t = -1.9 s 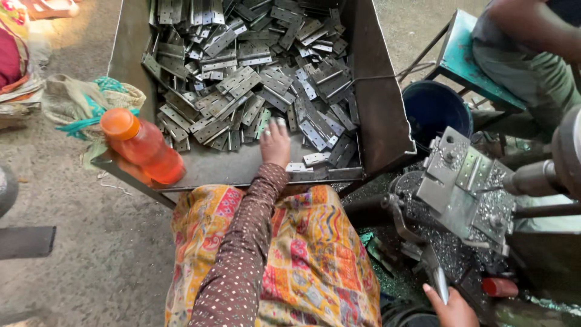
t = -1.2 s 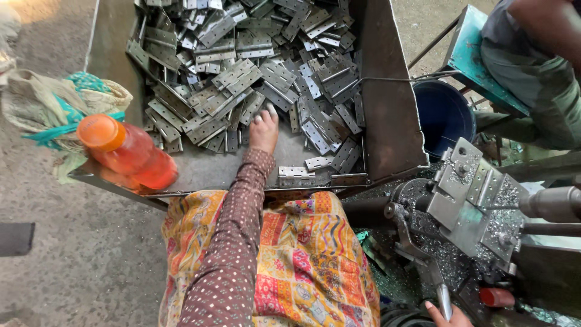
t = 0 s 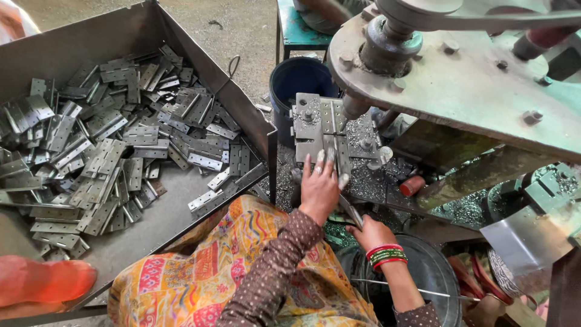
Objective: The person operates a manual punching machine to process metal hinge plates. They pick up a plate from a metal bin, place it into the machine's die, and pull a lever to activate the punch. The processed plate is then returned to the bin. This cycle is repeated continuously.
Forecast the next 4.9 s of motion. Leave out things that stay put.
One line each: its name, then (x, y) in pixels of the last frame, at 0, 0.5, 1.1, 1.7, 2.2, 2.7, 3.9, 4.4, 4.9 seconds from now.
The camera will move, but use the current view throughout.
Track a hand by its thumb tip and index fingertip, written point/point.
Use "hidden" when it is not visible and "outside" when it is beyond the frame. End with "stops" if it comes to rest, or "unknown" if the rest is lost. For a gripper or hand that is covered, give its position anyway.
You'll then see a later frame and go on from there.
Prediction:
metal machine lever handle: (354, 214) (347, 223) (348, 223) (347, 225) (346, 225) (353, 215) (351, 212) (351, 224) (348, 225)
steel hinge plate: (332, 115) (333, 106) (331, 101) hidden hidden hidden hidden hidden hidden
steel hinge plate: (336, 153) (335, 139) (334, 133) (328, 128) (328, 119) (343, 169) (335, 153) (336, 142) (335, 142)
left hand: (336, 179)/(331, 166) (331, 164)/(328, 158) (333, 159)/(329, 157) (328, 151)/(324, 150) (330, 143)/(323, 146) (343, 193)/(343, 184) (327, 171)/(323, 154) (336, 160)/(331, 151) (335, 164)/(331, 155)
right hand: (347, 227)/(364, 228) (343, 239)/(355, 239) (343, 236)/(357, 237) (344, 238)/(357, 238) (341, 237)/(354, 238) (347, 224)/(364, 225) (345, 226)/(362, 227) (347, 233)/(360, 234) (346, 235)/(360, 237)

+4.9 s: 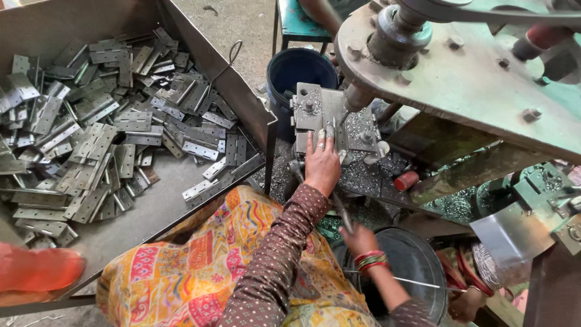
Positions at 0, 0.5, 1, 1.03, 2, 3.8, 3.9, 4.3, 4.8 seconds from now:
metal machine lever handle: (344, 216) (349, 205) (351, 202) (350, 203) (346, 209) (361, 189) (361, 189) (361, 188) (357, 191)
steel hinge plate: (334, 133) (332, 123) (334, 113) (333, 112) (333, 101) (345, 100) stops
bunch of steel hinge plates: (94, 147) (94, 147) (94, 147) (94, 147) (94, 147) (119, 156) (136, 163) (156, 166) (174, 188)
left hand: (334, 154)/(331, 145) (334, 147)/(331, 142) (334, 146)/(331, 143) (334, 146)/(331, 143) (334, 134)/(330, 133) (131, 161)/(114, 162) (149, 168)/(135, 166) (179, 181)/(152, 176) (163, 166)/(156, 159)

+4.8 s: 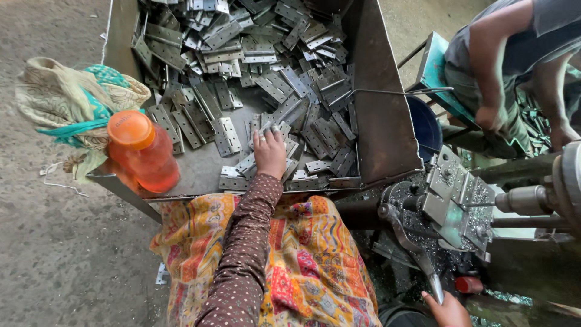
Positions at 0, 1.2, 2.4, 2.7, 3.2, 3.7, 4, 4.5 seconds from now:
metal machine lever handle: (433, 282) (456, 300) (424, 291) (432, 285) (416, 288) (429, 282) (420, 285) (453, 291)
steel hinge plate: (466, 190) (466, 190) (475, 174) (478, 174) hidden hidden hidden hidden
steel hinge plate: (275, 134) (437, 205) (451, 199) (452, 200) (455, 189) (458, 182) (464, 175) (454, 246)
left hand: (277, 140)/(275, 130) (445, 215)/(444, 203) (460, 224)/(456, 218) (462, 226)/(457, 221) (463, 220)/(452, 216) (463, 214)/(450, 213) (462, 210)/(449, 213) (471, 266)/(475, 259)
right hand: (419, 288)/(432, 290) (433, 303)/(444, 309) (405, 292)/(415, 298) (410, 289)/(421, 298) (399, 292)/(405, 295) (407, 288)/(419, 295) (398, 291)/(406, 292) (427, 291)/(438, 299)

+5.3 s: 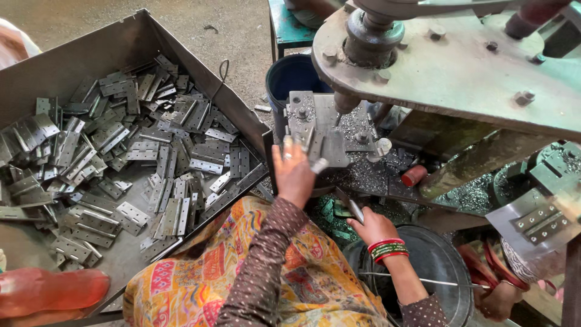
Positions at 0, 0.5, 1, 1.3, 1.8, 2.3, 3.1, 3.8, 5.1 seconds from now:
metal machine lever handle: (354, 209) (350, 215) (349, 209) (349, 214) (347, 218) (349, 213) (355, 209) (351, 208) (349, 222)
steel hinge plate: (311, 143) (329, 133) (326, 122) (326, 127) (323, 118) (322, 106) (323, 112) (323, 112) (319, 100)
steel hinge plate: hidden hidden hidden hidden hidden hidden (189, 202) (314, 147) (326, 131)
left hand: (321, 159)/(300, 144) (330, 151)/(325, 142) (328, 144)/(325, 148) (328, 153)/(324, 151) (324, 151)/(322, 151) (324, 156)/(323, 147) (190, 200)/(192, 194) (313, 161)/(299, 143) (327, 147)/(325, 143)
right hand: (349, 218)/(365, 218) (348, 228)/(359, 227) (347, 222)/(360, 221) (345, 227)/(360, 226) (343, 232)/(356, 232) (346, 230)/(357, 225) (349, 221)/(365, 221) (346, 220)/(362, 218) (345, 231)/(357, 230)

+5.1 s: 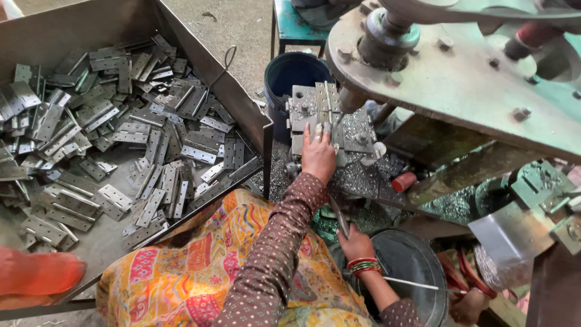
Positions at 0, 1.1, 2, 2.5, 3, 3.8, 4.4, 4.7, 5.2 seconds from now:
metal machine lever handle: (342, 222) (342, 220) (354, 204) (352, 204) (353, 206) (346, 207) (345, 214) (346, 212) (350, 211)
steel hinge plate: (330, 128) (328, 107) (334, 161) (332, 139) (336, 138) (331, 123) (330, 118) (330, 118) (332, 108)
left hand: (330, 145)/(328, 140) (328, 134)/(326, 135) (333, 161)/(326, 156) (324, 150)/(322, 134) (336, 158)/(330, 151) (329, 146)/(326, 151) (332, 144)/(323, 148) (332, 149)/(323, 155) (323, 155)/(323, 147)
right hand: (338, 230)/(349, 230) (336, 229)/(348, 230) (362, 203)/(373, 197) (363, 203)/(371, 198) (361, 205)/(369, 200) (342, 222)/(356, 220) (341, 226)/(355, 225) (341, 226)/(357, 225) (343, 227)/(352, 228)

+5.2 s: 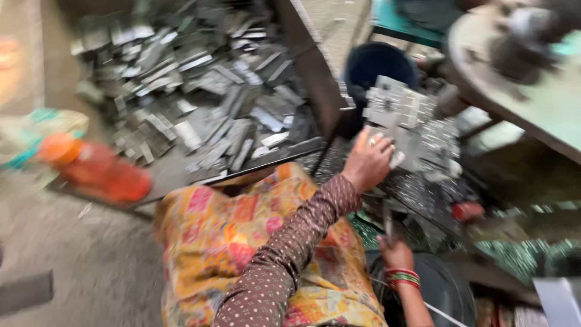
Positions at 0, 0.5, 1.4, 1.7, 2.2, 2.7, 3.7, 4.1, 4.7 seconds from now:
steel hinge plate: (416, 109) (416, 109) (416, 109) (416, 109) (411, 108) (409, 102) (414, 92) hidden hidden
steel hinge plate: hidden (221, 167) (389, 146) (399, 162) (402, 142) (400, 133) (405, 125) (401, 125) (405, 119)
left hand: (387, 160)/(389, 152) (233, 157)/(231, 156) (385, 156)/(381, 139) (394, 185)/(391, 162) (393, 162)/(391, 149) (395, 150)/(388, 148) (395, 152)/(389, 151) (395, 151)/(387, 147) (396, 152)/(386, 153)
right hand: (377, 238)/(385, 242) (387, 228)/(402, 231) (384, 232)/(400, 236) (385, 229)/(403, 234) (373, 237)/(385, 244) (378, 235)/(391, 239) (383, 233)/(396, 239) (377, 237)/(390, 241) (384, 233)/(396, 241)

